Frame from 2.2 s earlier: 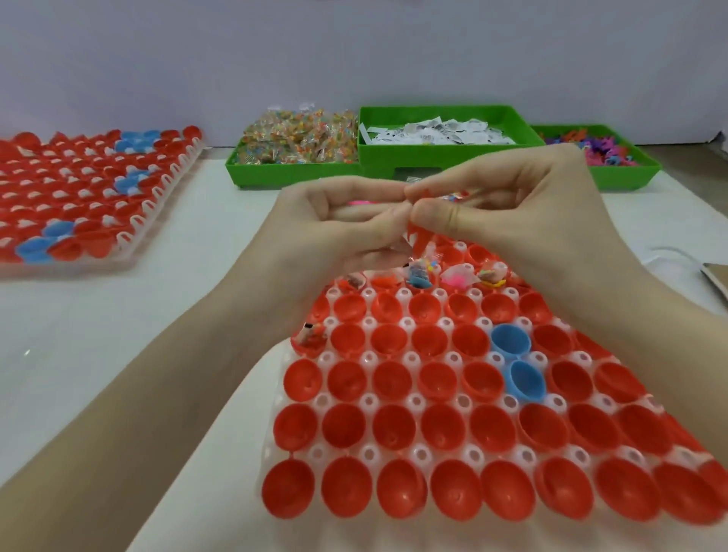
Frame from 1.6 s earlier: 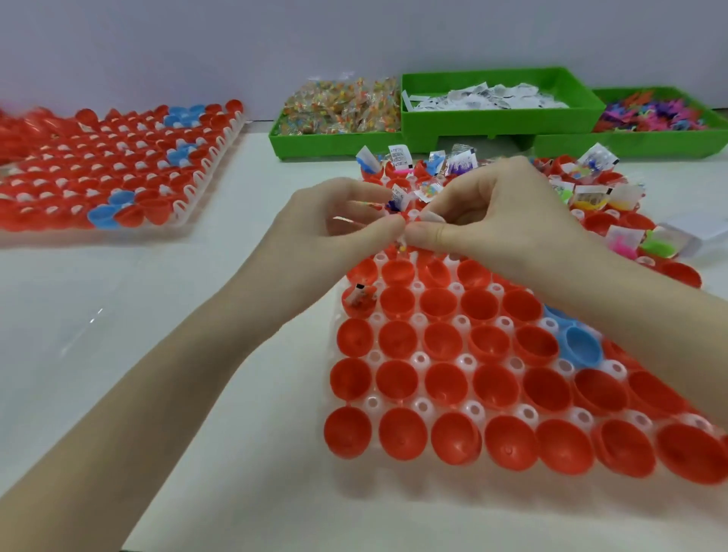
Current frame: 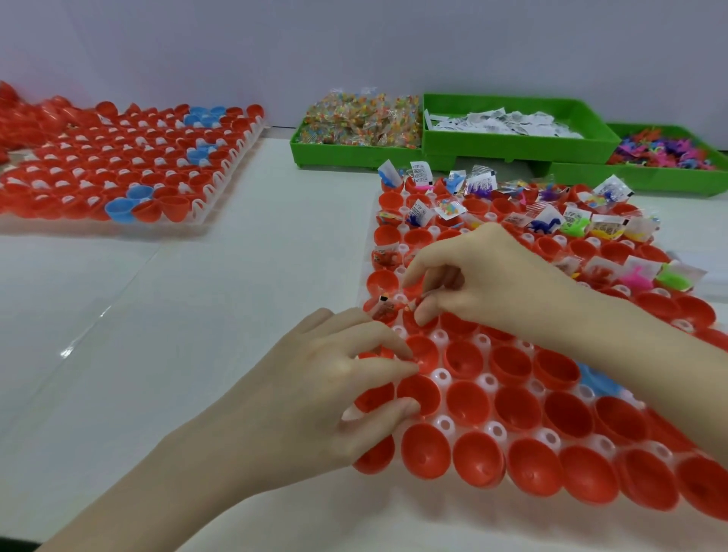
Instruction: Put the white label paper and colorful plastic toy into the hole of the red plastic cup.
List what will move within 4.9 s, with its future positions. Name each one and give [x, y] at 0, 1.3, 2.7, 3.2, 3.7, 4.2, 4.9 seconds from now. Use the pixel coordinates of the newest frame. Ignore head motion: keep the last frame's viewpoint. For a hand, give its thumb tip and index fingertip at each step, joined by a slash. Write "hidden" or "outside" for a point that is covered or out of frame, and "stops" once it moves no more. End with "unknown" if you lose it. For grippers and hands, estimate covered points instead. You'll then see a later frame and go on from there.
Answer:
left hand: [419, 402]/[419, 382] [437, 298]/[407, 306] [377, 86]/[369, 104] [384, 108]/[363, 123] [360, 91]/[351, 122] [360, 81]/[346, 108] [380, 73]/[383, 94]
right hand: [407, 318]/[404, 309] [433, 288]/[389, 275] [659, 113]/[660, 119] [621, 166]/[637, 165] [677, 115]/[666, 126] [619, 86]/[612, 87] [585, 62]/[589, 75]

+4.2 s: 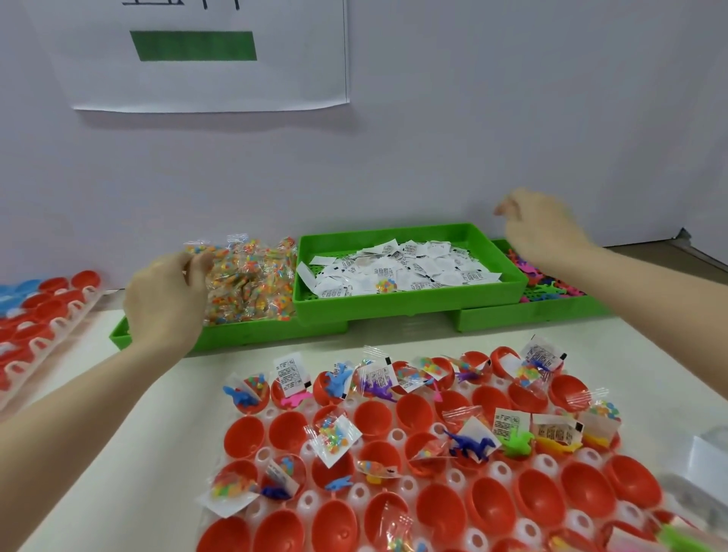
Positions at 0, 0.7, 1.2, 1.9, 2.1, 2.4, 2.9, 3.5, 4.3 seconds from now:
clear packet of colorful candy: hidden [218, 263] [334, 352] [245, 396] [241, 395] [266, 475] outside outside hidden
white paper label: hidden hidden hidden [460, 205] [451, 201] [315, 266] hidden outside hidden
left hand: [203, 246]/[197, 272] [218, 242]/[231, 262] [319, 328]/[351, 324] [231, 379]/[276, 355] [230, 382]/[262, 344] [257, 453]/[307, 416] outside outside unknown
right hand: [506, 216]/[498, 214] [464, 199]/[472, 207] [411, 228]/[412, 242] [472, 187]/[473, 196] [460, 177]/[462, 184] [310, 232]/[332, 249] unknown

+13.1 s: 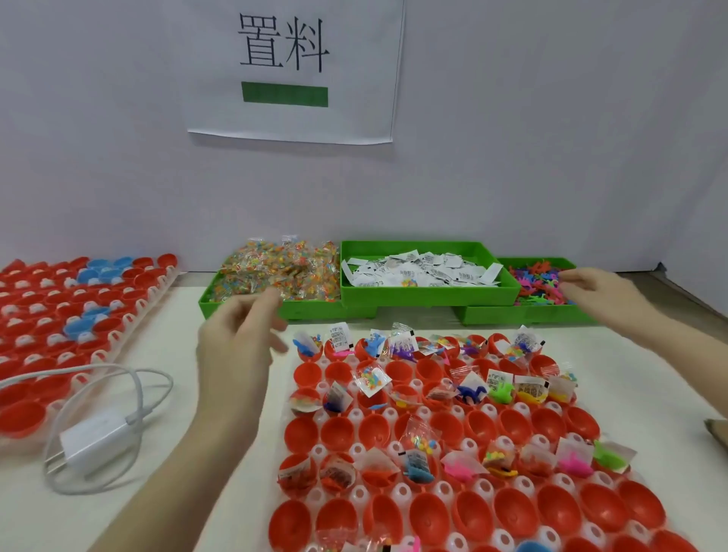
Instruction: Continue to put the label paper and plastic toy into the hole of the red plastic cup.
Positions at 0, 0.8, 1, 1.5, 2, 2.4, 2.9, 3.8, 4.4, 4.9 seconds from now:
clear packet of colorful candy: hidden hidden hidden [290, 257] [301, 262] [294, 255] [368, 291] [408, 492] [414, 494] [420, 496]
white paper label: hidden hidden hidden hidden hidden [453, 257] [404, 253] [427, 529] [436, 549] [424, 541]
blue plastic toy: hidden hidden hidden hidden hidden hidden hidden [495, 517] [437, 544] [436, 540]
left hand: [278, 287]/[284, 312] [285, 272]/[270, 276] [282, 254]/[268, 268] [296, 240]/[283, 245] [294, 264]/[295, 249] [291, 262]/[291, 244] [368, 261]/[387, 270] [436, 495]/[452, 455] [444, 509]/[443, 487] [415, 521]/[437, 486]
right hand: [556, 284]/[553, 276] [558, 263]/[548, 257] [538, 239]/[526, 229] [429, 277]/[434, 276] [433, 281]/[440, 280] [455, 238]/[459, 247] [413, 235]/[421, 264] [498, 504]/[474, 390] [439, 523]/[434, 501] [442, 505]/[414, 482]

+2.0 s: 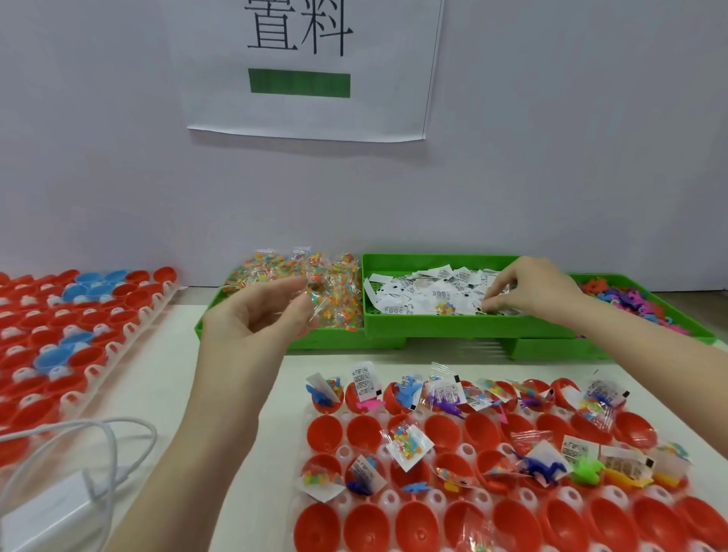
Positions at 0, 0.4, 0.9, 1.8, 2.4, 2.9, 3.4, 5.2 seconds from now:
clear packet of colorful candy: [318, 291] [311, 283] [417, 342] outside outside outside hidden outside
white paper label: hidden [498, 276] [474, 291] outside outside outside outside outside
left hand: [309, 292]/[311, 273] [306, 290]/[307, 268] [414, 298]/[441, 311] outside outside outside outside [468, 492]/[454, 480]
right hand: [473, 303]/[480, 302] [501, 253]/[505, 263] [484, 264]/[497, 308] unknown

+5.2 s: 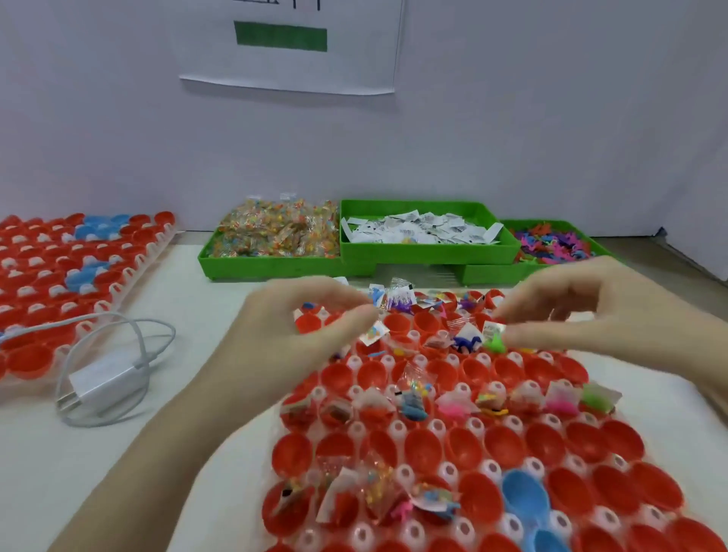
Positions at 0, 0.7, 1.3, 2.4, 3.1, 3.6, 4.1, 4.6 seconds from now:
clear packet of colorful candy: hidden hidden hidden [366, 244] hidden hidden [506, 450] [500, 443]
white paper label: hidden hidden hidden hidden [469, 396] [529, 459] [532, 474] [506, 489]
pink plastic toy: hidden hidden hidden hidden hidden [617, 468] [546, 479] [513, 486]
left hand: [390, 308]/[385, 307] [293, 236]/[273, 236] [264, 206]/[272, 237] [362, 227]/[371, 241] [462, 396]/[496, 409] [525, 454]/[561, 462] [536, 453]/[578, 446] [483, 463]/[469, 397]
right hand: [494, 363]/[484, 335] [533, 253]/[545, 241] [559, 242]/[547, 220] [427, 196]/[429, 201] [531, 411]/[457, 345] [618, 458]/[562, 372] [586, 499]/[533, 425] [495, 465]/[499, 444]

